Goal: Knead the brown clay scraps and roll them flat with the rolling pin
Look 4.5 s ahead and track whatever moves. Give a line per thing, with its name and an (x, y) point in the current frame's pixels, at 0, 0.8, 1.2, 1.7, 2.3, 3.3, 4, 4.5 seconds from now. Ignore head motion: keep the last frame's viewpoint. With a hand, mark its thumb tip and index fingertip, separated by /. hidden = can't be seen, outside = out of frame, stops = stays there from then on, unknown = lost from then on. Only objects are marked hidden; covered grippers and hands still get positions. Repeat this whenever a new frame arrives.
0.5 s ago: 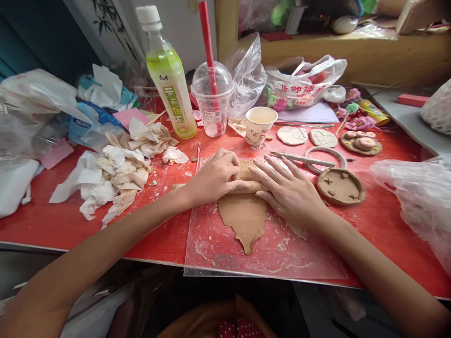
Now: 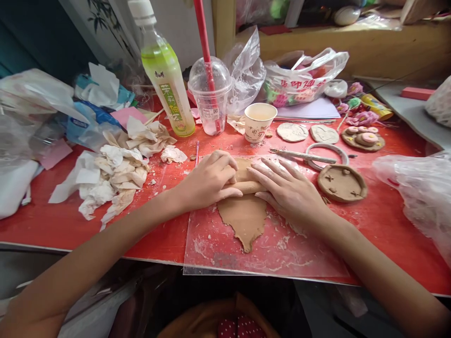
wooden rolling pin: (246, 188) (242, 207) (247, 221) (245, 208) (244, 205) (243, 213) (251, 181) (236, 195)
left hand: (241, 193)/(231, 184) (239, 225)/(244, 195) (223, 254)/(251, 230) (241, 235)/(246, 201) (240, 222)/(243, 187) (246, 180)/(250, 143) (240, 133)/(245, 127) unknown
right hand: (256, 194)/(250, 170) (275, 235)/(265, 205) (277, 246)/(267, 214) (267, 229)/(267, 190) (265, 235)/(270, 182) (249, 199)/(266, 155) (262, 118)/(267, 99) (250, 163)/(253, 142)

